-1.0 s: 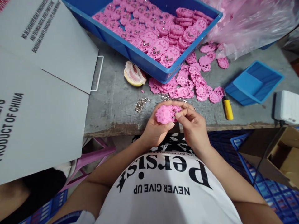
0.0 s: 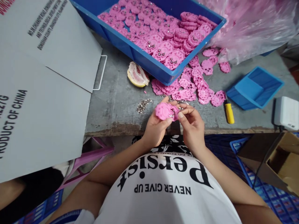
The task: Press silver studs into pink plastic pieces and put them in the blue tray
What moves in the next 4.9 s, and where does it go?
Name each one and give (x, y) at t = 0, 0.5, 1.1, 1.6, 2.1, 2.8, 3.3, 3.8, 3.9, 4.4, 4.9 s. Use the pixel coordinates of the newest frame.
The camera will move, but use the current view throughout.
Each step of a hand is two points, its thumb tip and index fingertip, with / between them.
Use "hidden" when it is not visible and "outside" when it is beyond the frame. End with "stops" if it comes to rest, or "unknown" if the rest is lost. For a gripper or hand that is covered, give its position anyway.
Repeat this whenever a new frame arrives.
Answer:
pink plastic piece: (166, 111) (153, 113) (145, 111) (152, 110) (158, 111) (122, 101) (136, 96) (131, 103) (131, 103) (131, 104) (127, 106)
left hand: (174, 118)/(169, 99) (160, 117)/(154, 107) (150, 113)/(148, 106) (158, 112)/(154, 105) (166, 112)/(162, 106) (132, 104)/(124, 101) (141, 97)/(138, 96) (139, 104)/(134, 101) (140, 104)/(134, 102) (140, 106)/(134, 103) (138, 108)/(131, 104)
right hand: (177, 114)/(180, 116) (183, 108)/(182, 106) (172, 105)/(171, 108) (173, 106)/(174, 108) (175, 106)/(176, 109) (162, 105)/(160, 104) (152, 105)/(152, 106) (152, 103)/(155, 106) (151, 103)/(154, 106) (151, 104)/(155, 105) (151, 105)/(154, 104)

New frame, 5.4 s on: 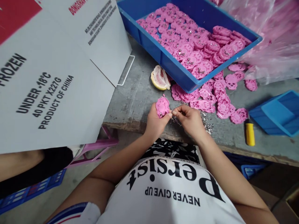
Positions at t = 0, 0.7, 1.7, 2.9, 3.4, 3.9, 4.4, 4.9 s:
pink plastic piece: (163, 106) (165, 112) (168, 113) (171, 114) (178, 114) (180, 122) stops
left hand: (171, 115)/(164, 107) (179, 117)/(171, 111) (178, 117)/(172, 110) (184, 118)/(175, 110) (173, 102)/(184, 109) (175, 106)/(194, 111) (178, 110)/(195, 115) (188, 113)/(189, 115)
right hand: (173, 112)/(173, 115) (178, 116)/(171, 115) (180, 116)/(175, 120) (181, 117)/(181, 123) (192, 117)/(194, 121) (185, 122)/(187, 128) (184, 124)/(188, 130) (193, 120)/(191, 118)

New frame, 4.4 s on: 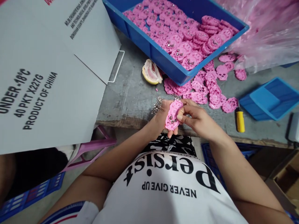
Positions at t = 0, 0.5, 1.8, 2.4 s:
pink plastic piece: (173, 115) (174, 114) (154, 19) (154, 42)
left hand: (166, 99)/(186, 106) (179, 104)/(181, 106) (159, 23)/(157, 15) (163, 34)/(159, 34)
right hand: (176, 115)/(180, 121) (184, 110)/(183, 109) (218, 119)/(216, 121) (218, 117)/(215, 119)

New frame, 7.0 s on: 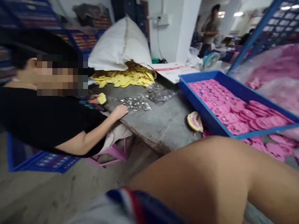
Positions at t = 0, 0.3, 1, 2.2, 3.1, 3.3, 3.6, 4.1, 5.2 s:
pink plastic piece: hidden outside (203, 164) (218, 167) (224, 171) (225, 174) (233, 172) (235, 177) (223, 173)

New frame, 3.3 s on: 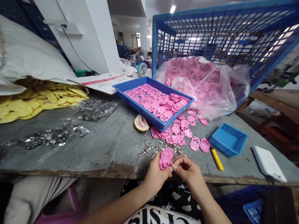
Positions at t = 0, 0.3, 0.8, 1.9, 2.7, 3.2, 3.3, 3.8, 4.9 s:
pink plastic piece: (166, 159) (167, 154) (169, 157) (165, 159) (167, 160) (167, 156) (169, 153) (170, 153) (171, 156)
left hand: (175, 167)/(169, 158) (174, 156)/(172, 154) (162, 144)/(177, 152) (172, 166)/(170, 159) (173, 167)/(171, 159) (167, 153)/(172, 156) (168, 151)/(174, 151) (174, 158)/(171, 139) (175, 161)/(171, 140)
right hand: (171, 165)/(174, 169) (178, 159)/(180, 163) (173, 159)/(176, 167) (186, 151)/(184, 150) (185, 151)/(184, 149) (185, 150)/(188, 152) (184, 151)/(187, 154) (176, 157)/(178, 159) (177, 160)/(180, 162)

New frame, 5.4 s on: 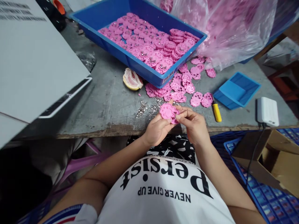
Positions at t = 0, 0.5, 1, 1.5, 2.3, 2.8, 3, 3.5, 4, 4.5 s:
pink plastic piece: (169, 113) (161, 114) (142, 121) (133, 120) (139, 112) (141, 112) (142, 111) (142, 111) (151, 111) (159, 117)
left hand: (174, 119)/(170, 97) (163, 117)/(161, 100) (149, 124)/(144, 117) (139, 122)/(136, 115) (149, 114)/(143, 108) (155, 112)/(148, 111) (157, 113)/(147, 110) (157, 114)/(147, 110) (158, 117)/(154, 106) (161, 118)/(162, 103)
right hand: (175, 116)/(178, 119) (179, 114)/(181, 113) (159, 106)/(156, 105) (146, 108)/(146, 109) (150, 110)/(152, 110) (153, 113)/(151, 113) (153, 115)/(155, 114) (157, 114)/(157, 116) (161, 111)/(163, 116) (162, 115)/(167, 122)

